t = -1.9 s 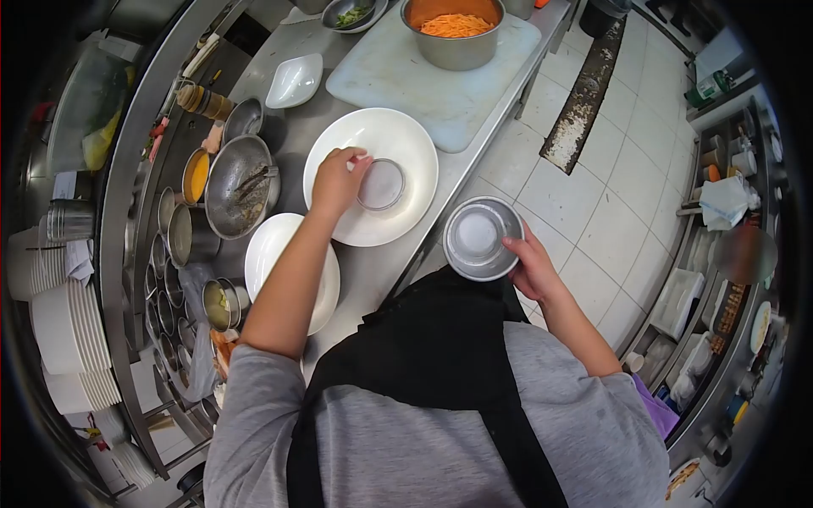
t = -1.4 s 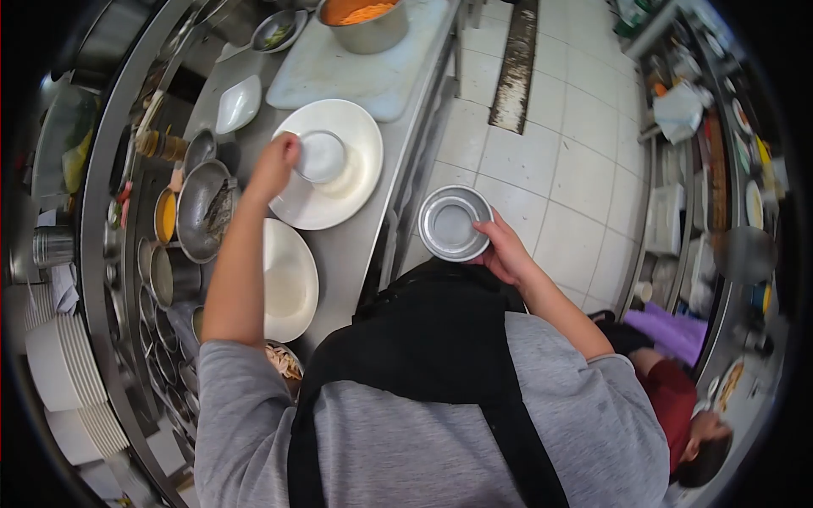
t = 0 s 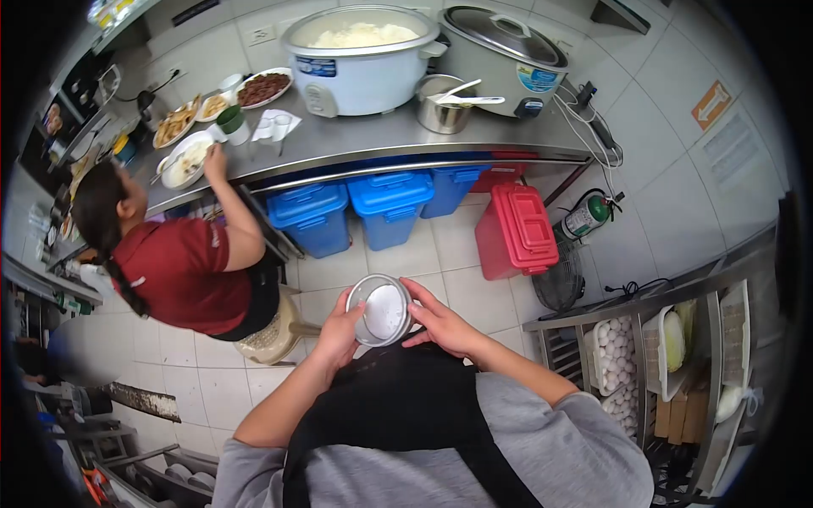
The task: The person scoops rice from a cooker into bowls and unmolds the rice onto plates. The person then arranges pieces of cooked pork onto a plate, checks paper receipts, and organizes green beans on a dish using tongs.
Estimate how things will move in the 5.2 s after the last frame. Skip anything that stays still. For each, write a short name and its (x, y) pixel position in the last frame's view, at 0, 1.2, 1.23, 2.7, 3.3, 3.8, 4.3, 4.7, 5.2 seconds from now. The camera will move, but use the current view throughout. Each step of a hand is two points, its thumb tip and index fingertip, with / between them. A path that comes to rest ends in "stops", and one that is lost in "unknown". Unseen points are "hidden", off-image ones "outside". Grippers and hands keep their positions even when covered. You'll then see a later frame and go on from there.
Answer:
small metal rice mold bowl: (379, 310) (451, 101) (452, 101) (447, 113) (451, 105) (449, 108) (444, 92) (436, 76) (457, 73)
white plastic rice paddle: (455, 90) (455, 90) (455, 90) hidden (471, 99) (463, 89) (482, 58) (482, 36) (408, 9)
left hand: (364, 301)/(361, 289) (447, 92)/(451, 88) (448, 92)/(451, 88) (449, 102)/(448, 101) (442, 96)/(443, 95) (443, 101)/(448, 102) (455, 89)/(458, 86) (460, 77)/(460, 74) (456, 62)/(459, 65)
right hand: (409, 304)/(402, 282) (476, 77)/(469, 66) (477, 77)/(471, 67) (459, 78)/(453, 72) (458, 96)/(459, 99) (463, 81)/(464, 82) (497, 59)/(491, 50) (495, 38)/(483, 26) (423, 2)/outside

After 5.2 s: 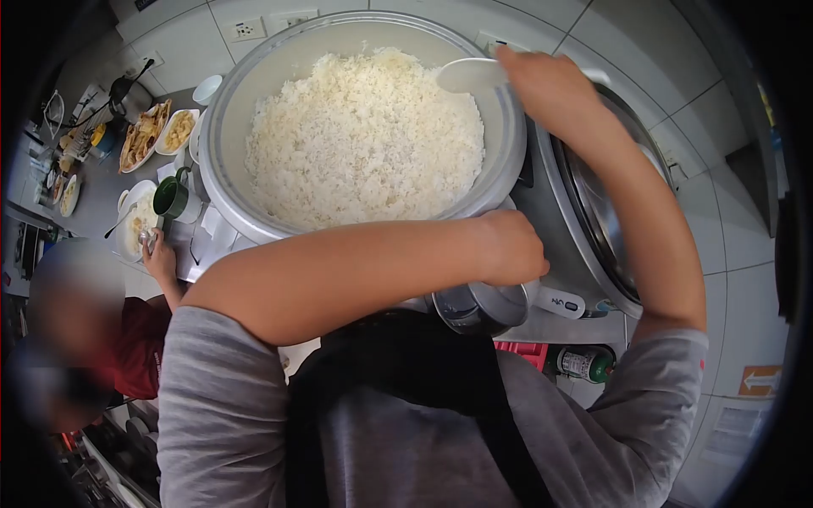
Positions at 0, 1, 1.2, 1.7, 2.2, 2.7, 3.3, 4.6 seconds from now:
small metal rice mold bowl: (499, 295) (503, 290) (501, 287) (554, 240) (361, 66) (284, 54) (287, 68) (321, 52)
white plastic rice paddle: (483, 74) (468, 136) (449, 161) (424, 86) (465, 44) (451, 89) (437, 177) (360, 154)
left hand: (511, 271)/(516, 268) (507, 263)/(513, 263) (507, 264)/(511, 263) (529, 219)/(581, 195) (325, 44)/(342, 47) (250, 44)/(262, 48) (265, 45)/(289, 34) (286, 23)/(303, 25)
right hand: (521, 78)/(514, 66) (470, 150)/(486, 138) (456, 165)/(469, 157) (446, 86)/(439, 94) (474, 41)/(485, 42) (467, 91)/(471, 88) (463, 183)/(471, 175) (373, 168)/(400, 165)

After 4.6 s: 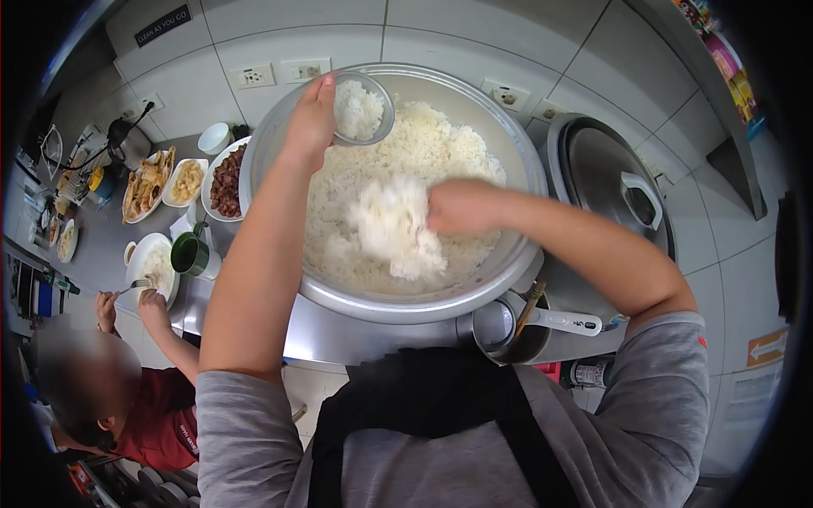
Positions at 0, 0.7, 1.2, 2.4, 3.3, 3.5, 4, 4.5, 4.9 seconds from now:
small metal rice mold bowl: (358, 109) (351, 100) (348, 105) (341, 100) (358, 96) (361, 96) (357, 98) (354, 105) (366, 107)
white plastic rice paddle: (409, 213) (423, 136) (381, 249) (424, 121) (420, 235) (410, 75) (402, 84) (413, 266) (430, 74)
left hand: (325, 77)/(336, 79) (306, 85)/(329, 86) (309, 79)/(334, 74) (302, 78)/(317, 80) (315, 72)/(327, 70) (318, 70)/(330, 71) (306, 73)/(323, 75) (318, 73)/(332, 80) (331, 76)/(338, 76)
right hand: (424, 227)/(444, 221) (429, 132)/(431, 126) (396, 256)/(407, 249) (431, 143)/(431, 134) (430, 235)/(475, 250) (425, 94)/(438, 136) (437, 112)/(424, 79) (431, 265)/(452, 254) (454, 99)/(466, 116)

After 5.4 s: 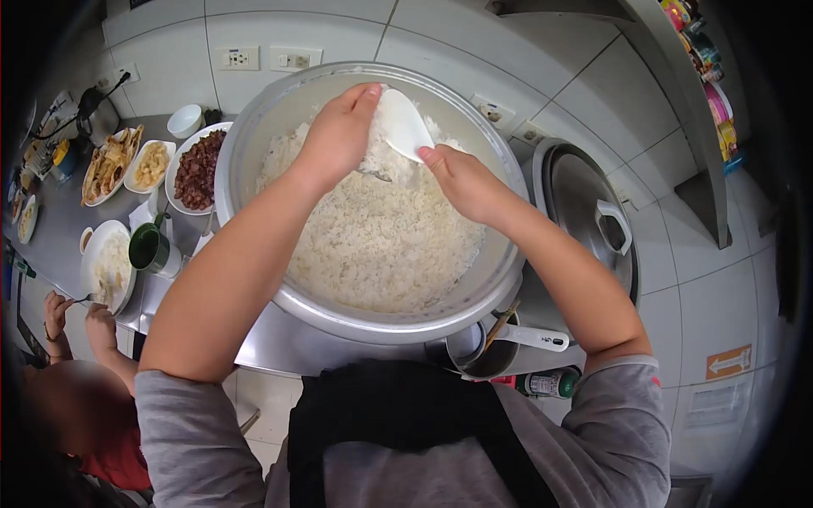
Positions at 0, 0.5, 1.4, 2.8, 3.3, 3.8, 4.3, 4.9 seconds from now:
small metal rice mold bowl: (381, 140) (397, 135) (420, 139) (407, 112) (397, 119) (397, 120) (401, 126) (392, 95)
white plastic rice paddle: (406, 130) (468, 118) (458, 131) (410, 125) (418, 125) (431, 132) (471, 107) (446, 111)
left hand: (371, 86)/(377, 87) (364, 93)/(373, 98) (397, 99)/(407, 89) (379, 75)/(393, 63) (375, 76)/(386, 74) (366, 74)/(376, 79) (370, 76)/(381, 77) (361, 65)/(363, 55)
right hand: (419, 150)/(429, 168) (462, 126)/(478, 147) (462, 147)/(460, 193) (427, 149)/(445, 172) (419, 141)/(444, 169) (417, 149)/(445, 153) (460, 109)/(465, 159) (421, 119)/(415, 162)

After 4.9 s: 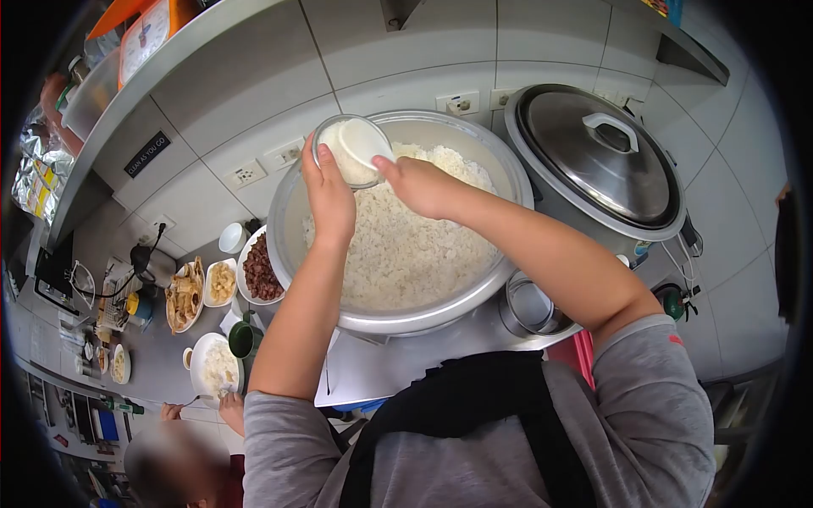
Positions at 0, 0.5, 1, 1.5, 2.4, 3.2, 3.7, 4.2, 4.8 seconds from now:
small metal rice mold bowl: (351, 151) (336, 137) (354, 149) (361, 158) (378, 163) (350, 160) (440, 386) (484, 490) outside
white plastic rice paddle: (370, 147) (380, 175) (400, 142) (375, 159) (427, 134) (535, 297) (538, 312) (538, 312) hidden
steel rice cooker lid with handle: (597, 155) (597, 155) (597, 155) (597, 155) (597, 155) (597, 155) (599, 158) (409, 192) (381, 185)
left hand: (315, 147)/(317, 136) (320, 143)/(293, 124) (319, 139)/(314, 123) (316, 145)/(335, 135) (333, 141)/(354, 132) (324, 145)/(337, 146) (425, 425)/(376, 355) outside/(439, 494) outside
right hand: (373, 157)/(397, 185) (378, 155)/(372, 197) (401, 143)/(416, 180) (385, 167)/(415, 158) (434, 144)/(477, 157) (547, 312)/(549, 297) (623, 115)/(613, 97) (383, 115)/(357, 105) (356, 135)/(335, 125)

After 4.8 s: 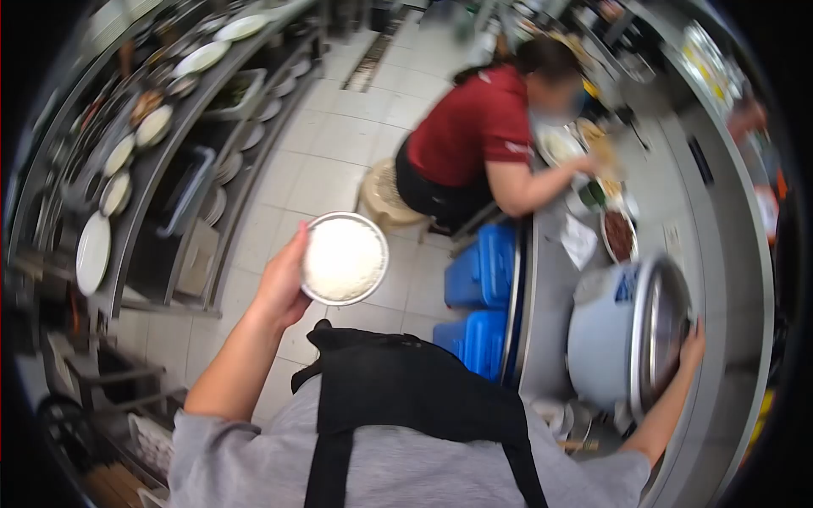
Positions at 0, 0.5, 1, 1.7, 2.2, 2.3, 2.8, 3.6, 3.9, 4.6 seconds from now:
small metal rice mold bowl: (343, 258) (296, 215) (248, 236) (105, 261) (93, 258) (90, 255) (95, 253) (89, 237) (123, 250) (127, 259)
round metal mold insert disc: hidden hidden hidden hidden hidden hidden hidden (84, 255) (98, 253) (108, 257)
left hand: (295, 222)/(327, 224) (264, 201)/(283, 199) (201, 226)/(245, 214) (110, 366)/(103, 364) (91, 275)/(83, 265) (92, 270)/(89, 255) (90, 265)/(93, 266) (78, 249)/(83, 241) (91, 244)/(92, 243) (101, 272)/(98, 269)
right hand: (693, 324)/(700, 313) (698, 322)/(703, 316) (404, 152)/(386, 146) (104, 229)/(96, 258) (99, 272)/(87, 259) (97, 260)/(90, 251) (99, 251)/(102, 251) (96, 244)/(89, 238) (128, 274)/(122, 244) (137, 249)/(134, 263)

